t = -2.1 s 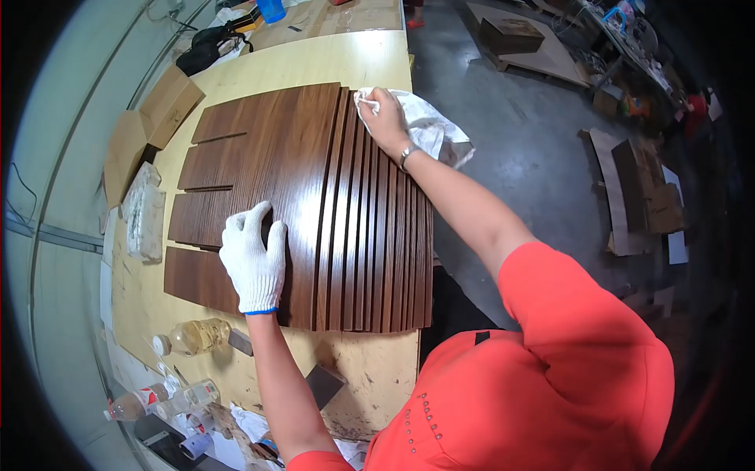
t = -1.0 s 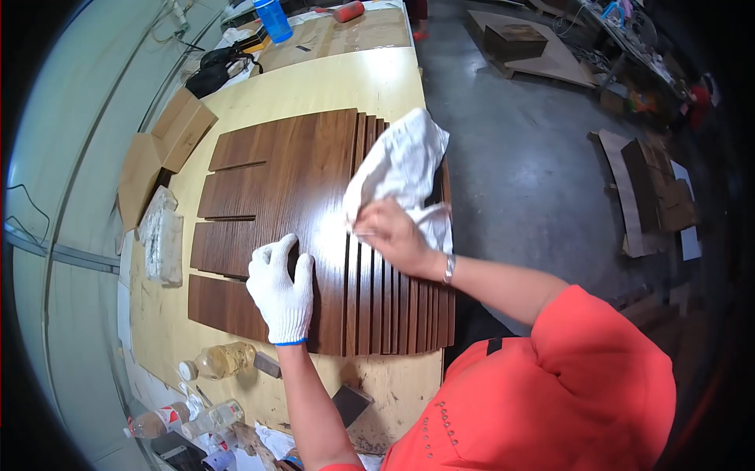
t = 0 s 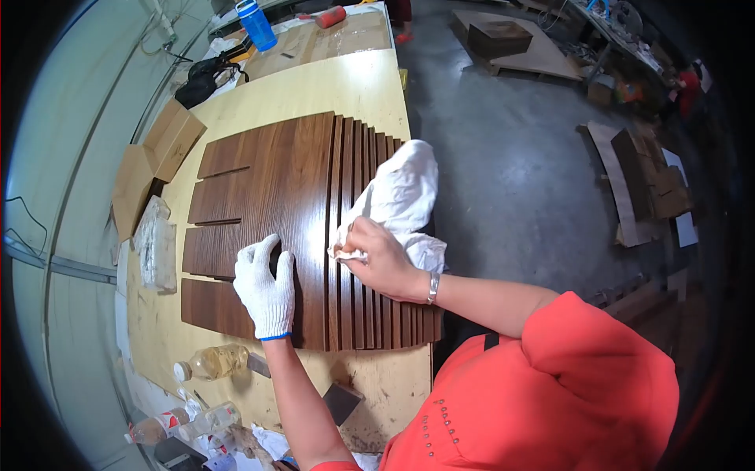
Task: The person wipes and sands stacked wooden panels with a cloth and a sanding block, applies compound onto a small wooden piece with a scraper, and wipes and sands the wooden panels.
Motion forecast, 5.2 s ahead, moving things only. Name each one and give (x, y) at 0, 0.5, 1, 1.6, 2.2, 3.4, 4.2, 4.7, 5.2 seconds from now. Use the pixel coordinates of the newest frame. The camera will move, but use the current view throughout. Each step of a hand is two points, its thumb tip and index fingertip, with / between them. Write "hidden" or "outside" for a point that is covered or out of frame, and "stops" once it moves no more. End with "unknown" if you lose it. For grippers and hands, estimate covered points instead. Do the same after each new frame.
white cloth: (399, 200) (415, 123) (424, 203) (431, 175) (421, 199) (433, 261) (427, 197) (441, 270) (425, 177)
right hand: (340, 257)/(355, 254) (402, 67)/(406, 66) (393, 182)/(398, 174) (394, 151)/(387, 144) (401, 170)/(405, 161) (415, 227)/(420, 225) (407, 154)/(414, 154) (423, 234)/(429, 233) (409, 140)/(413, 137)

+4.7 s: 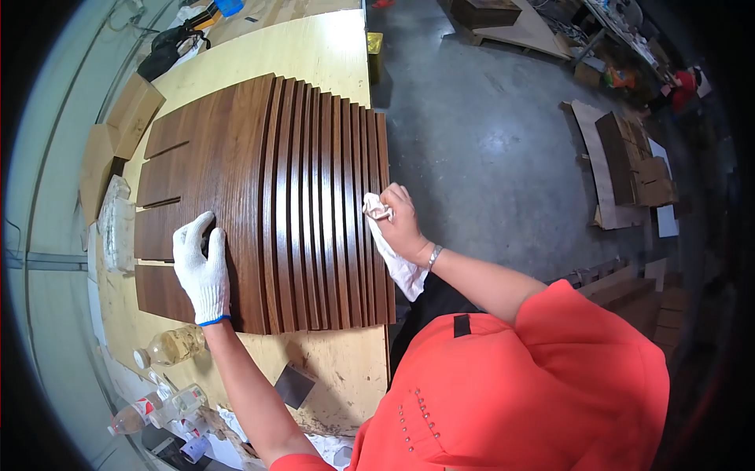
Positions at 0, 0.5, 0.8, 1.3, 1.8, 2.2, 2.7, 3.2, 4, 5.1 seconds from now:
white cloth: (394, 250) (384, 145) (397, 261) (396, 233) (395, 244) (370, 147) (375, 264) (329, 413) (337, 449) (178, 295)
light grey sanding block: hidden hidden hidden hidden hidden hidden hidden outside hidden (365, 121)
thin reddish-brown piece: hidden hidden hidden hidden hidden hidden hidden hidden (312, 468) (231, 347)
left hand: (215, 232)/(208, 215) (213, 231)/(207, 216) (214, 230)/(207, 217) (213, 230)/(207, 217) (213, 230)/(207, 216) (213, 232)/(206, 219) (211, 232)/(206, 221) (312, 382)/(275, 374) outside/(307, 469) (162, 294)/(143, 275)
right hand: (376, 208)/(383, 206) (368, 104)/(372, 100) (379, 217)/(383, 209) (379, 191)/(380, 183) (377, 201)/(382, 194) (344, 104)/(349, 102) (356, 228)/(352, 220) (297, 398)/(277, 384) (302, 448)/(311, 447) (366, 131)/(364, 115)

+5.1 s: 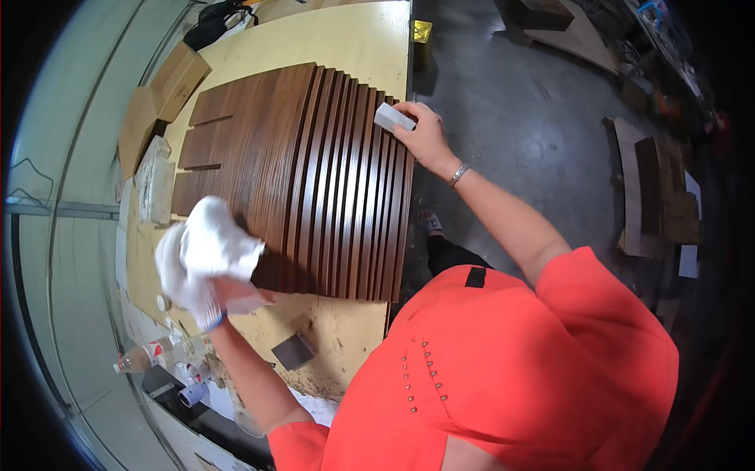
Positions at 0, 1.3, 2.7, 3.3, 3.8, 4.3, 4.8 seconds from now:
white cloth: (210, 250) (252, 173) (251, 173) (251, 174) (252, 171) (250, 172) (255, 166)
light grey sanding block: (393, 119) (392, 76) (404, 88) (415, 128) (421, 166) (425, 112) (408, 322)
thin reddish-brown piece: (248, 299) hidden hidden hidden hidden hidden (263, 292)
left hand: (195, 248)/(181, 230) (238, 176)/(234, 160) (238, 177)/(234, 161) (237, 176)/(234, 161) (237, 177)/(232, 162) (236, 176)/(228, 160) (240, 174)/(242, 162)
right hand: (395, 126)/(395, 110) (388, 85)/(396, 80) (399, 95)/(410, 93) (413, 137)/(421, 133) (419, 177)/(424, 167) (422, 122)/(432, 118) (412, 326)/(412, 316)

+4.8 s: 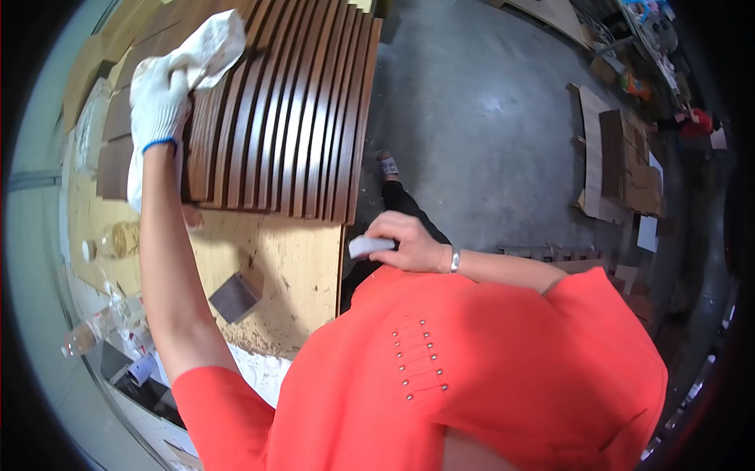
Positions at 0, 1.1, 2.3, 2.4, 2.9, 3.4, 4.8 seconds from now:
white cloth: (195, 61) (144, 137) (275, 0) outside (236, 73) (247, 96) (248, 92)
left hand: (176, 69)/(181, 60) (242, 378)/(214, 368) (163, 115)/(149, 100) (162, 114)/(148, 100) (197, 123)/(140, 85) (223, 109)/(203, 87) (225, 111)/(204, 91)
right hand: (373, 253)/(373, 239) (145, 157)/(146, 85) (249, 9)/outside outside (194, 77)/(201, 51) unknown

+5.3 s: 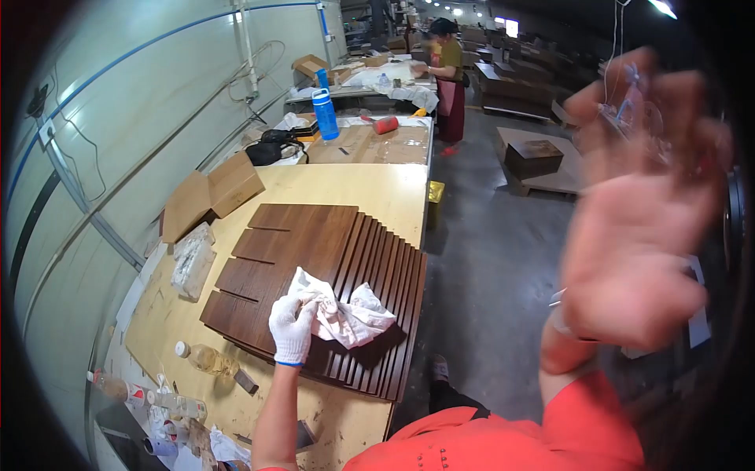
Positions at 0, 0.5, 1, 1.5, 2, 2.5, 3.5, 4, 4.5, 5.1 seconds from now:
white cloth: (340, 311) (377, 253) (374, 202) (387, 256) (390, 240) (379, 307) (379, 261) (397, 227) (378, 244) (354, 368)
left hand: (315, 308)/(310, 302) (297, 294)/(283, 276) (303, 296)/(287, 274) (302, 296)/(286, 275) (302, 295)/(286, 275) (299, 294)/(286, 274) stops
right hand: (622, 233)/(613, 106) (367, 253)/(370, 242) (362, 202)/(366, 195) (350, 258)/(352, 243) (365, 234)/(364, 224) (338, 323)/(338, 313) (405, 230)/(392, 224) (379, 237)/(388, 227) (373, 260)/(376, 244) (360, 384)/(353, 366)

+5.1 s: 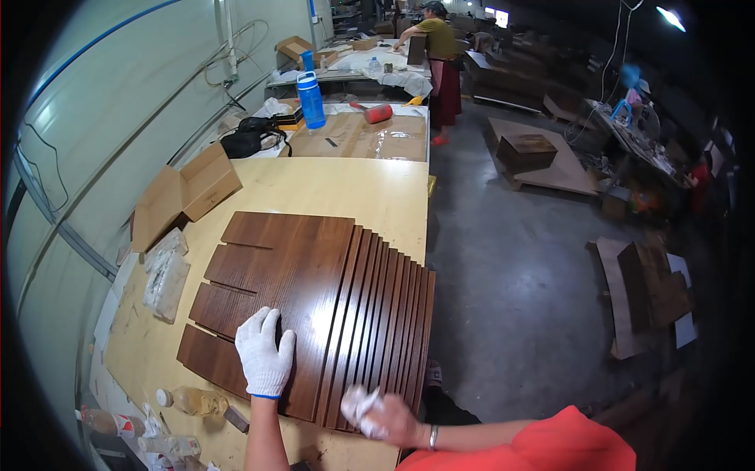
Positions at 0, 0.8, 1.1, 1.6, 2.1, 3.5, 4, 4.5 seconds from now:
white cloth: (361, 410) (401, 313) (402, 273) (404, 262) (382, 431) hidden (238, 466) (272, 318)
light grey sanding block: hidden hidden hidden hidden hidden hidden (390, 379) (413, 273)
right hand: (368, 426)/(360, 410) (398, 328)/(395, 315) (400, 284)/(396, 274) (400, 269)/(399, 261) (386, 442)/(380, 435) outside (392, 386)/(389, 368) (415, 278)/(415, 265)

